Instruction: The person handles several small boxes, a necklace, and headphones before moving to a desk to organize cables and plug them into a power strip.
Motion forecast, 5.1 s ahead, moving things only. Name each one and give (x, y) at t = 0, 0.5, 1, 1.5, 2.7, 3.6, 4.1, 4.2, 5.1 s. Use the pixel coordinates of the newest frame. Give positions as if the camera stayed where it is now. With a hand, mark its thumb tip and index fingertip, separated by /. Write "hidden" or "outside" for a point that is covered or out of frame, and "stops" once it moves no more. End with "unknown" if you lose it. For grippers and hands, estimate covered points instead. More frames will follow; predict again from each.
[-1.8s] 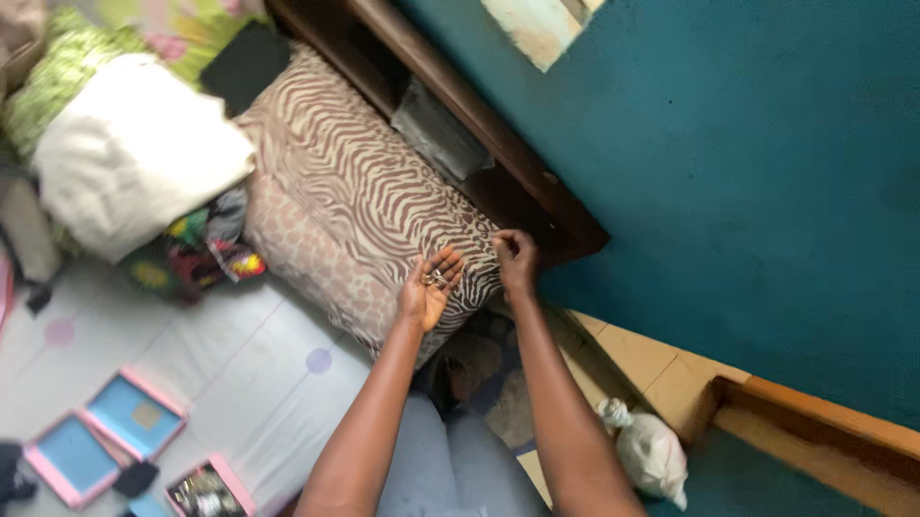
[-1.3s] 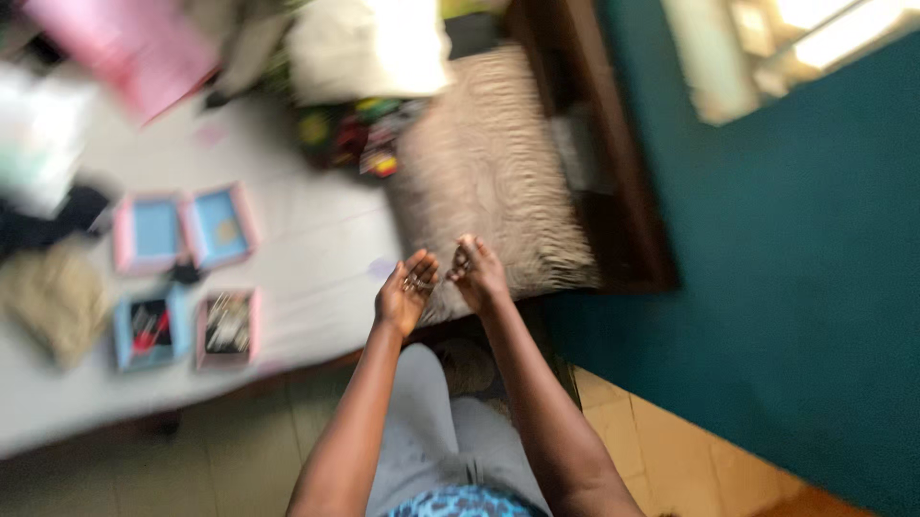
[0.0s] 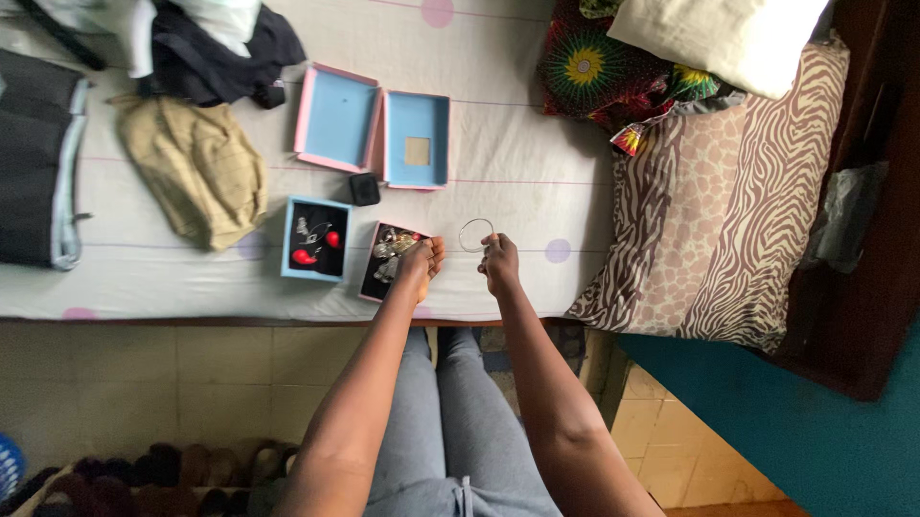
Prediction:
large silver hoop earring: (476, 236) (497, 204) stops
left hand: (431, 239)/(441, 239) (451, 225)/(457, 227) (446, 220)/(449, 217) (516, 272)/(515, 250) (747, 370)/(810, 320) outside outside outside outside
right hand: (494, 232)/(483, 243) (499, 242)/(491, 238) (502, 236)/(495, 231) (498, 282)/(497, 268) (752, 368)/(817, 323) outside outside outside outside

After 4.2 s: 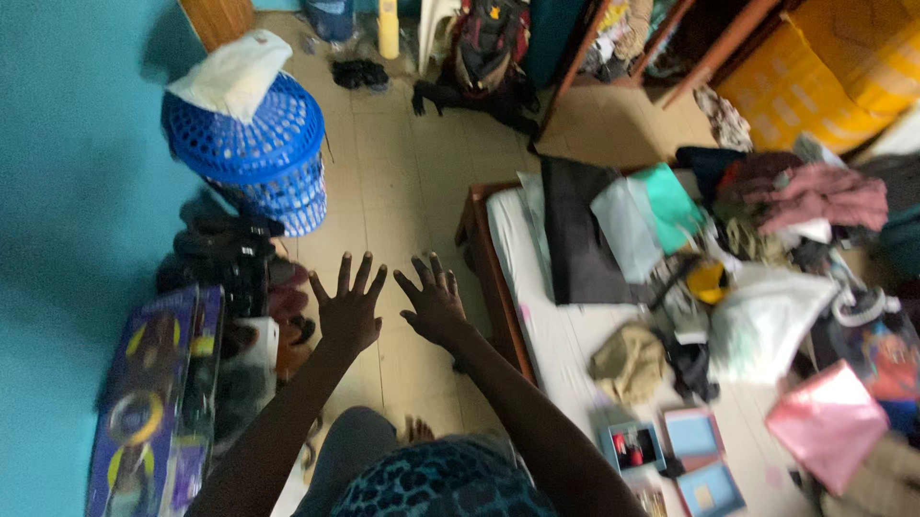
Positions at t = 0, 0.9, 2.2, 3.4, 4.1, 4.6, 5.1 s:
left hand: (378, 323)/(382, 268) (449, 75)/(476, 38) (724, 50)/(755, 51) outside outside outside outside
right hand: (403, 317)/(397, 272) (463, 87)/(478, 56) (712, 57)/(733, 51) outside outside outside outside

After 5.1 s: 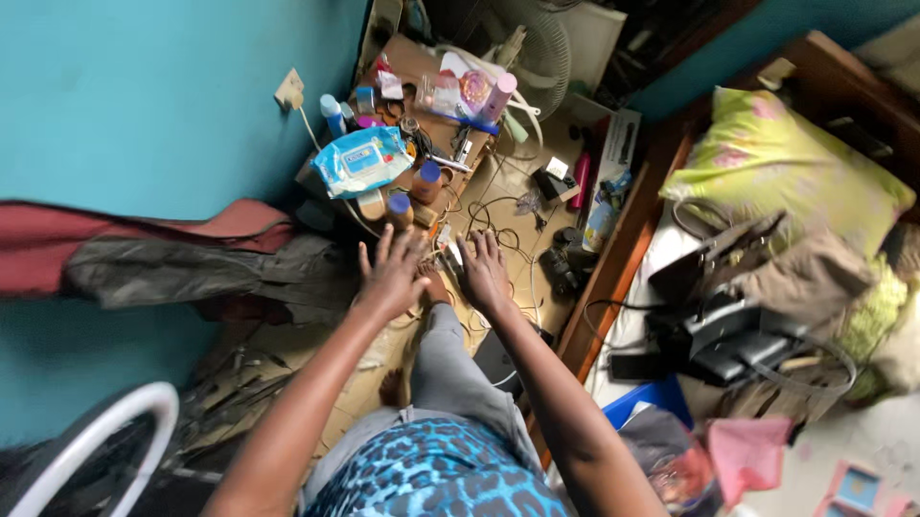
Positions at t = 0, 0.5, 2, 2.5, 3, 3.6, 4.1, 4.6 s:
tan lotion bottle with blue cap: (400, 211) (428, 188) (401, 212) stops
black sunglasses: hidden hidden (421, 102) (368, 101) stops
left hand: (427, 283)/(423, 236) (427, 156)/(422, 146) (380, 160)/(384, 156) (372, 159)/(373, 167) (391, 159)/(389, 160) (414, 152)/(416, 155) (376, 158)/(381, 162) (383, 149)/(389, 153)
right hand: (459, 276)/(458, 243) (460, 181)/(462, 172) (431, 168)/(441, 157) (397, 155)/(391, 142) (428, 170)/(422, 161) (423, 165)/(423, 161) (407, 161)/(409, 149) (415, 166)/(411, 158)

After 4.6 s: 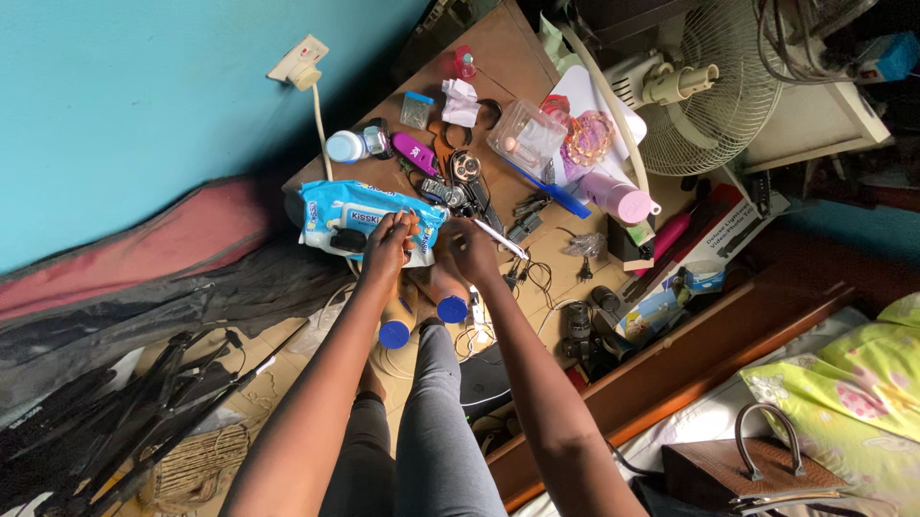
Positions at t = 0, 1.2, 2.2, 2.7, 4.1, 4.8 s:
small black wristwatch: hidden (499, 204) (476, 224) (481, 215) outside outside
left hand: (407, 217)/(416, 219) (414, 219)/(423, 222) (423, 224)/(431, 225) (425, 227)/(432, 227) outside outside
right hand: (448, 238)/(447, 226) (513, 198)/(507, 194) (472, 234)/(483, 217) (493, 223)/(484, 218) outside outside

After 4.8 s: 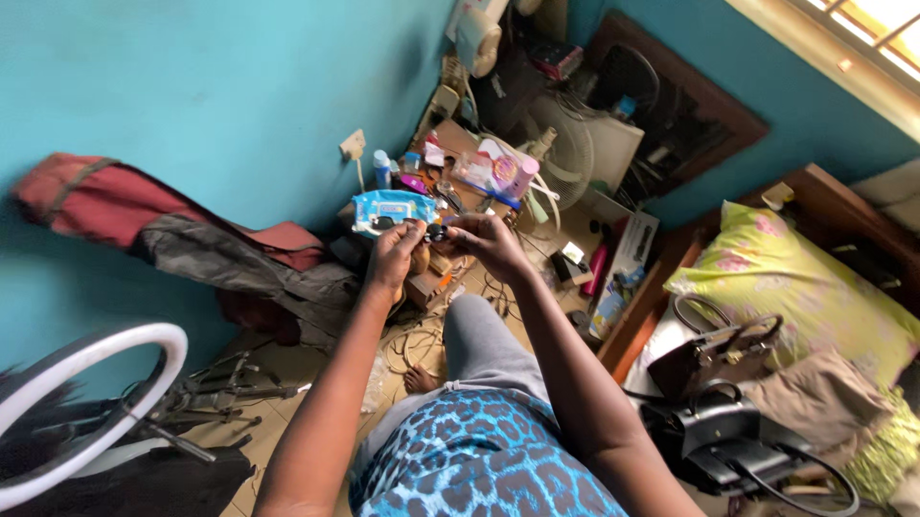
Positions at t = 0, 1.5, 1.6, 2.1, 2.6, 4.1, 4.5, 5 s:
small black wristwatch: (437, 233) (575, 80) (584, 71) (565, 37) (534, 49) (475, 156) hidden hidden
left hand: (419, 226)/(427, 234) (560, 88)/(559, 90) (558, 84)/(559, 85) (529, 68)/(519, 76) (506, 85)/(506, 83) (446, 174)/(443, 174) (435, 173)/(431, 172) (432, 174)/(426, 176)
right hand: (452, 230)/(442, 228) (573, 82)/(573, 76) (580, 76)/(582, 70) (564, 43)/(563, 32) (535, 56)/(534, 45) (473, 158)/(472, 159) (448, 154)/(451, 148) (443, 164)/(443, 160)

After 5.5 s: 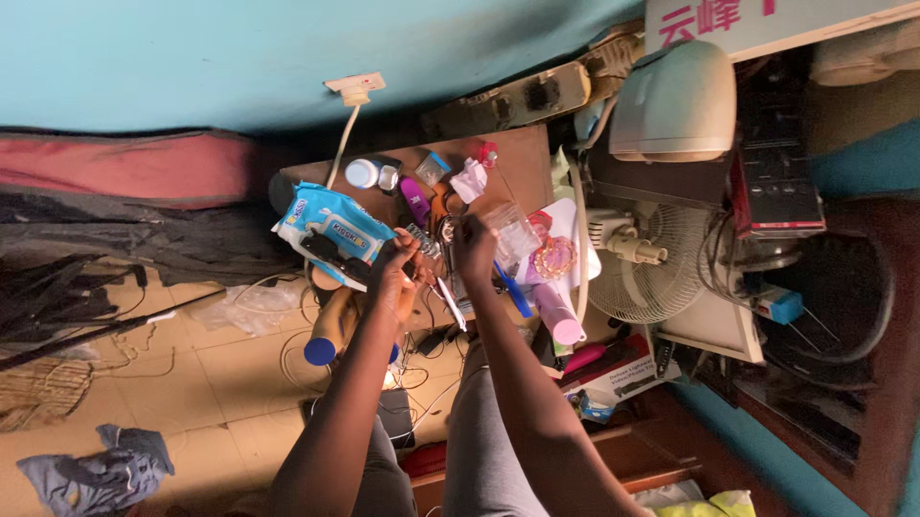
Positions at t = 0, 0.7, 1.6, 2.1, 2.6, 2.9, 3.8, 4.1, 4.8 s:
dark bangle: hidden hidden (399, 252) (393, 250) (279, 292) (171, 350) (427, 273) (443, 281) (415, 295)
clear plastic box: (509, 233) (509, 233) (509, 233) (509, 233) (509, 233) (509, 233) (509, 233) (501, 228) (457, 286)
left hand: (415, 244)/(406, 240) (429, 256)/(422, 248) (402, 257)/(398, 251) (386, 264)/(379, 251) (256, 353)/(248, 336) (121, 426)/(119, 418) (437, 302)/(430, 294) (455, 300)/(452, 292) (452, 299)/(440, 286)
right hand: (456, 220)/(460, 228) (433, 275)/(437, 262) (428, 214)/(424, 190) (457, 220)/(461, 225) (312, 387)/(309, 376) (233, 431)/(241, 421) (480, 300)/(507, 264) (489, 268)/(522, 214) (448, 328)/(495, 268)

